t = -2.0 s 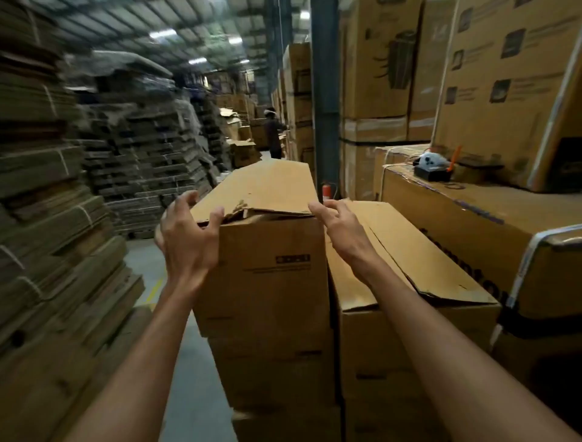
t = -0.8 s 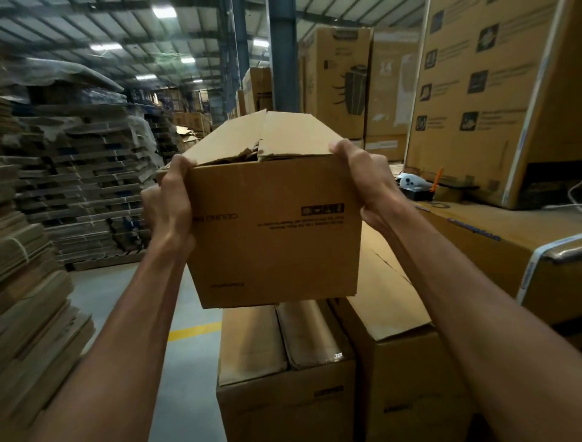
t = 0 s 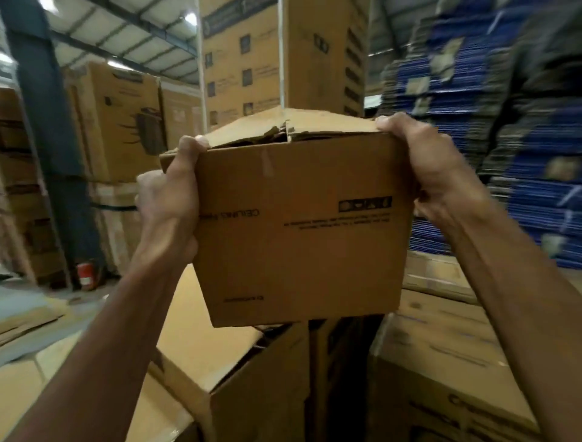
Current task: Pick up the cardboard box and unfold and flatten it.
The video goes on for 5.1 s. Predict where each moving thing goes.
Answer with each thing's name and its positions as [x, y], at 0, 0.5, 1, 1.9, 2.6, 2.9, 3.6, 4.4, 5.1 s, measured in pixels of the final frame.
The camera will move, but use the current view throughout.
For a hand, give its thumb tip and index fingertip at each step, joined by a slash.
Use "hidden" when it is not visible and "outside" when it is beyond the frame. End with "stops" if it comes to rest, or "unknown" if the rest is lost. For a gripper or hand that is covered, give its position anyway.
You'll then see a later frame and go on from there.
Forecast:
brown Crompton ceiling fan cardboard box: [300, 219] [474, 258] [505, 297] [470, 297] [470, 304] [471, 303] [478, 299] [499, 308] [502, 296]
left hand: [201, 135]/[211, 160] [390, 180]/[382, 201] [446, 265]/[446, 279] [465, 275]/[458, 259] [479, 287]/[472, 275] [479, 288]/[472, 274] [450, 265]/[424, 263] [412, 318]/[430, 332] [447, 275]/[463, 278]
right hand: [378, 116]/[367, 136] outside/[570, 191] outside [522, 289]/[521, 284] [481, 283]/[504, 280] [481, 284]/[504, 281] [543, 278]/[573, 292] [487, 288]/[504, 273] outside

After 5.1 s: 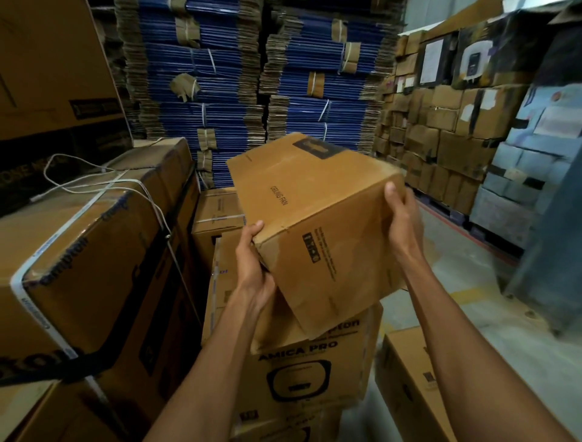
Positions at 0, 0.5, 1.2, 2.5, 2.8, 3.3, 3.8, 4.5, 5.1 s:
brown Crompton ceiling fan cardboard box: [318, 228] [316, 240] [316, 245] [322, 246] [322, 245] [320, 247] [321, 250] [298, 250] [315, 240]
left hand: [262, 224]/[279, 219] [266, 324]/[281, 317] [304, 214]/[297, 219] [355, 215]/[329, 168] [354, 194]/[354, 153] [371, 284]/[345, 280] [334, 223]/[317, 223] [237, 255]/[265, 231] [279, 247]/[288, 218]
right hand: [389, 181]/[393, 183] [272, 258]/[275, 226] [309, 216]/[320, 213] [348, 150]/[345, 157] [334, 159]/[347, 170] [331, 239]/[336, 243] [336, 240]/[337, 245] [356, 235]/[355, 235] [391, 262]/[378, 233]

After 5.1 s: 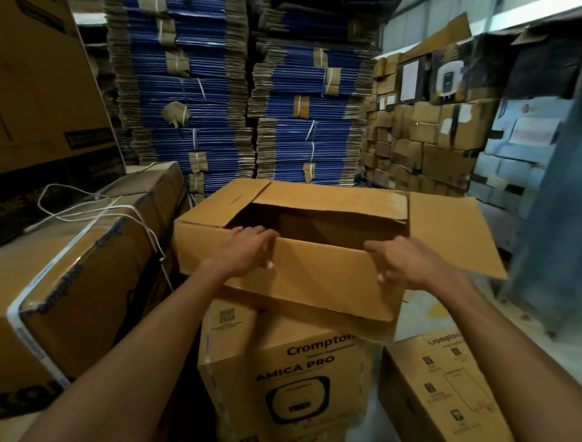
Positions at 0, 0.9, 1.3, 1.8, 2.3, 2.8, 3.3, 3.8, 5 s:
brown Crompton ceiling fan cardboard box: [305, 255] [324, 254] [327, 259] [318, 259] [309, 266] [318, 263] [316, 263] [314, 261] [311, 255]
left hand: [271, 263]/[278, 235] [219, 216]/[193, 211] [233, 251]/[198, 243] [220, 254]/[202, 257] [222, 250]/[203, 246] [219, 245]/[203, 248] [173, 305]/[165, 302] [223, 358]/[230, 347] [219, 266]/[196, 269]
right hand: [377, 272]/[363, 245] [311, 271]/[309, 253] [294, 246]/[302, 255] [267, 196]/[277, 164] [264, 211]/[277, 195] [294, 222]/[295, 223] [462, 270]/[465, 261] [410, 315]/[417, 305] [404, 251]/[414, 249]

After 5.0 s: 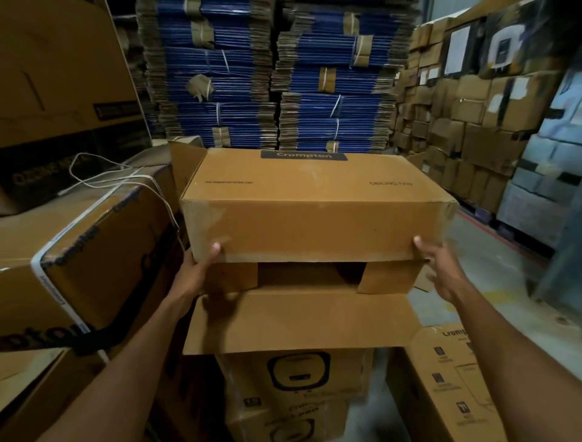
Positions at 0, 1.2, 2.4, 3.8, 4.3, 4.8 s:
brown Crompton ceiling fan cardboard box: [314, 232] [302, 235] [288, 226] [282, 227] [291, 227] [303, 225]
left hand: [219, 237]/[202, 238] [223, 206]/[202, 179] [233, 202]/[220, 200] [160, 225]/[161, 240] [207, 211]/[215, 215] [256, 209]/[270, 220]
right hand: [413, 236]/[427, 234] [319, 217]/[335, 243] [317, 205]/[333, 231] [370, 173]/[384, 181] [270, 213]/[287, 236] [315, 241]/[334, 232]

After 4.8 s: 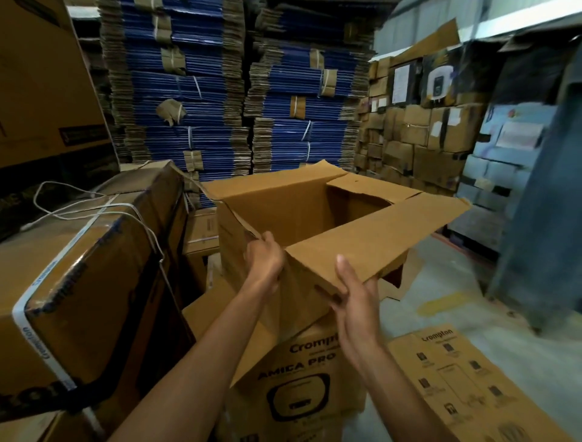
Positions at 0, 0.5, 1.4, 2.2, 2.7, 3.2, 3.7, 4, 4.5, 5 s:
brown Crompton ceiling fan cardboard box: [314, 246] [295, 234] [302, 255] [334, 244] [328, 258] [307, 234] [352, 257] [378, 261] [555, 304] [579, 347]
left hand: [263, 234]/[277, 244] [256, 225]/[268, 244] [256, 297]/[244, 301] [282, 257]/[277, 233] [309, 264]/[303, 248] [271, 215]/[283, 240] [322, 252]/[320, 249] [347, 271]/[349, 266] [506, 321]/[507, 312] [509, 374]/[503, 364]
right hand: [335, 262]/[345, 251] [310, 195]/[315, 190] [364, 231]/[376, 224] [385, 236]/[391, 239] [385, 228]/[362, 233] [299, 248]/[291, 274] [425, 273]/[417, 270] [458, 274]/[448, 272] outside outside/[581, 357]

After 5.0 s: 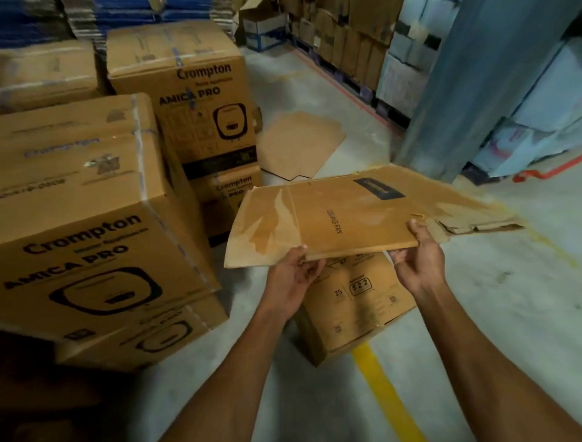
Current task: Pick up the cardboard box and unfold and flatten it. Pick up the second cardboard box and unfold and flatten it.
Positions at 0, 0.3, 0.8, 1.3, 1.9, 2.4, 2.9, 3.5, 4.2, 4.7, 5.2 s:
brown Crompton ceiling fan cardboard box: [350, 214] [333, 257] [330, 288] [329, 274] stops
left hand: [308, 249]/[308, 238] [329, 300]/[326, 297] [349, 349]/[336, 345] [328, 338]/[332, 340] [69, 213]/[82, 209] unknown
right hand: [406, 223]/[402, 220] [398, 271]/[398, 272] [396, 314]/[399, 319] [376, 332]/[372, 331] [160, 186]/[147, 182] unknown

